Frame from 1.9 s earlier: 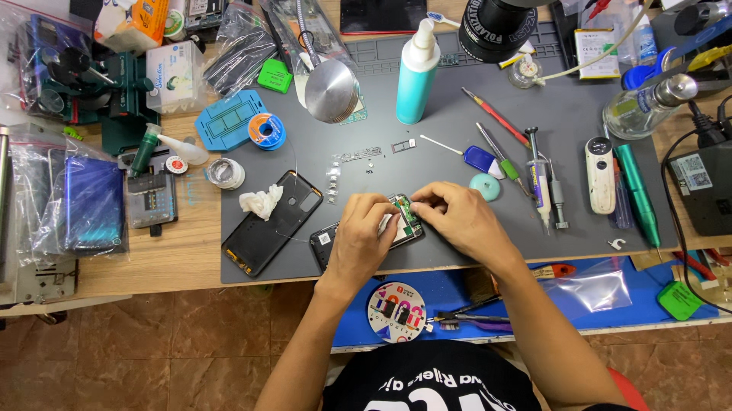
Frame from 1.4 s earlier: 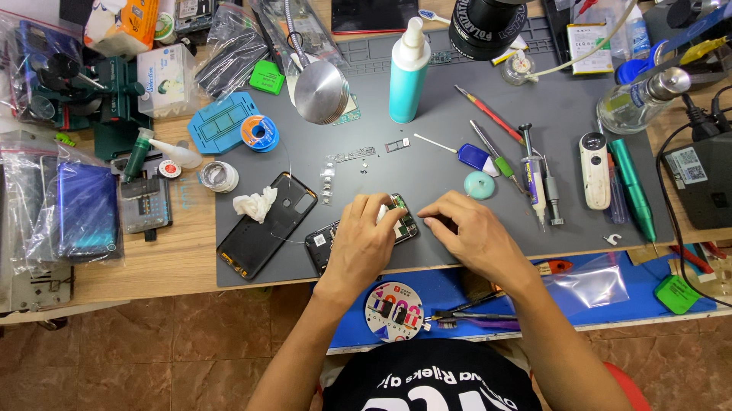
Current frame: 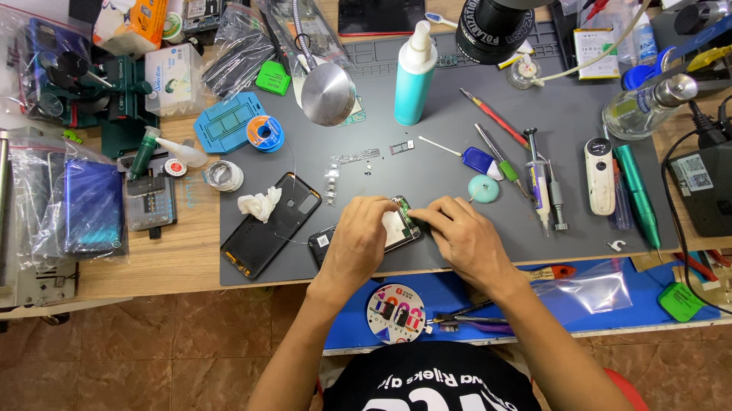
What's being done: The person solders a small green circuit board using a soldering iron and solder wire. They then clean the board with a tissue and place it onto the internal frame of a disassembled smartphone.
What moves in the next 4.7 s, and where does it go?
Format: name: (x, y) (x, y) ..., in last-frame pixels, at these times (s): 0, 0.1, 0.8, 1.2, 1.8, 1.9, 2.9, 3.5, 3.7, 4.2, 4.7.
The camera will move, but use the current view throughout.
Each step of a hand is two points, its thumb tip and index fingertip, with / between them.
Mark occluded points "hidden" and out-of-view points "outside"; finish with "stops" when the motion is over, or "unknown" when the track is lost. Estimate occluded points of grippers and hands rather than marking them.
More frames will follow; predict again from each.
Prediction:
opened smartphone frame: (365, 234) (365, 233) (366, 235) (366, 235) (366, 235) (365, 235) (365, 234) (372, 211) (381, 215) (389, 223) (394, 224)
small green circuit board: (406, 215) (405, 214) (407, 215) (408, 215) (407, 215) (407, 215) (405, 211) (398, 188) (397, 177) (398, 185) (402, 186)
left hand: (377, 220)/(396, 209) (376, 219)/(394, 209) (375, 220)/(389, 208) (374, 224)/(388, 210) (374, 222)/(388, 209) (374, 223)/(388, 209) (389, 230)/(386, 208) (393, 228)/(361, 176) (386, 204)/(364, 172) (387, 198)/(384, 177) (395, 201)/(394, 180)
right hand: (431, 221)/(414, 216) (430, 219)/(414, 216) (422, 215)/(406, 207) (423, 217)/(405, 207) (424, 214)/(403, 205) (424, 215)/(403, 205) (422, 210)/(407, 198) (399, 215)/(404, 173) (407, 201)/(409, 163) (396, 184)/(391, 166) (402, 181)/(399, 166)

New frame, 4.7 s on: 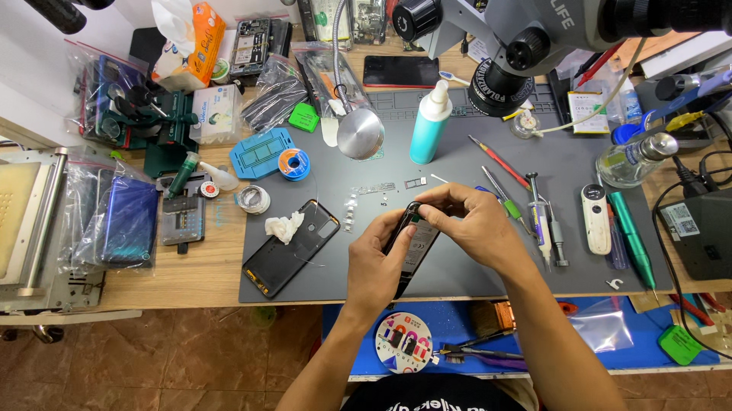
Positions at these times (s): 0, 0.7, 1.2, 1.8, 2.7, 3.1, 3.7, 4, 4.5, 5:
opened smartphone frame: (411, 248) (412, 244) (412, 242) (385, 267) (384, 261) stops
small green circuit board: (419, 215) hidden hidden (417, 244) stops
left hand: (413, 227)/(412, 209) (416, 228)/(415, 211) (415, 227)/(414, 211) (398, 245)/(404, 228) (406, 281)/(402, 228) (413, 277)/(405, 230) (411, 274)/(403, 232) (413, 272)/(406, 228) (418, 270)/(405, 227) (420, 270)/(405, 229)
right hand: (420, 210)/(417, 197) (433, 214)/(420, 204) (432, 212)/(420, 205) (442, 228)/(434, 223) (427, 267)/(423, 242) (427, 266)/(423, 245) (421, 249)/(422, 241) (444, 243)/(443, 236) (517, 208)/(516, 201) (502, 342)/(499, 338)

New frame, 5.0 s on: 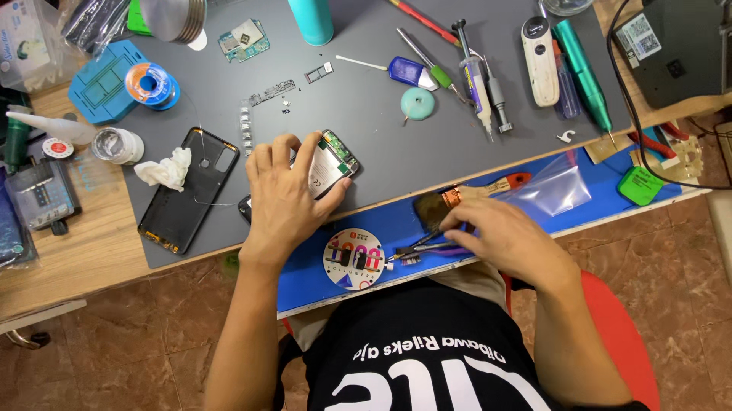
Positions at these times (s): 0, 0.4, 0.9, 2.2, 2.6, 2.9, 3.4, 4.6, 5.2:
blue-handled pry blade: (411, 73) (411, 73) (411, 73) (411, 73) (411, 73) (411, 73) (411, 73) (407, 66) (359, 108)
left hand: (345, 180)/(316, 136) (346, 180)/(316, 137) (334, 193)/(323, 140) (342, 198)/(323, 142) (343, 197)/(319, 140) (342, 192)/(323, 143) (344, 192)/(326, 147) (342, 187)/(333, 160) (343, 189)/(333, 162)
right hand: (450, 234)/(448, 230) (468, 222)/(471, 217) (495, 204)/(489, 197) (352, 130)/(341, 125) (348, 117)/(338, 114) (343, 125)/(334, 121) (341, 132)/(333, 130) (404, 71)/(399, 46) (356, 104)/(363, 83)

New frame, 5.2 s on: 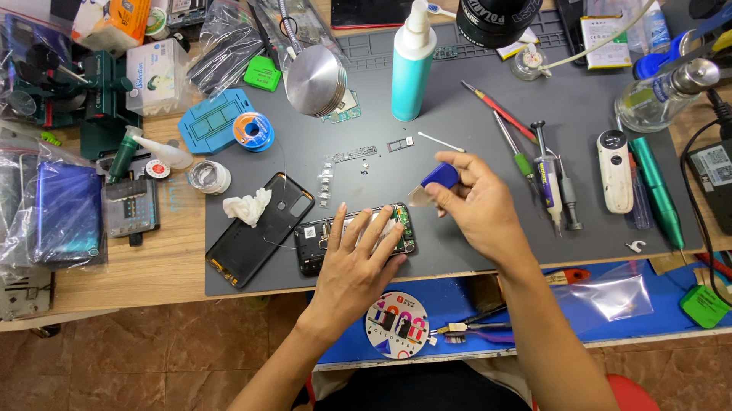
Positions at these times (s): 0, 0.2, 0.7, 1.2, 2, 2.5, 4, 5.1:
blue-handled pry blade: (435, 183) (432, 187) (424, 192) (426, 196) (425, 198) (425, 198) (456, 192) (457, 191)
right hand: (435, 181)/(443, 162) (423, 188)/(425, 178) (413, 192)/(418, 175) (416, 199)/(418, 180) (415, 201)/(416, 182) (413, 201)/(416, 181) (449, 196)/(461, 162) (497, 316)/(489, 313)

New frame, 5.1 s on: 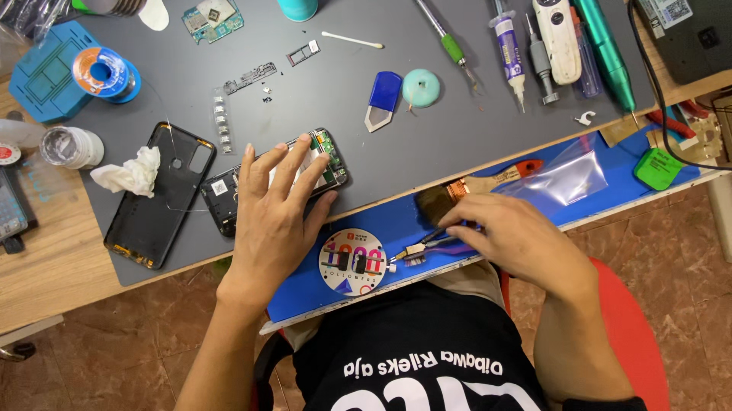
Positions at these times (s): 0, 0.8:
left hand: (330, 190)/(324, 159) (316, 161)/(314, 162)
right hand: (450, 231)/(443, 230) (369, 144)/(364, 139)

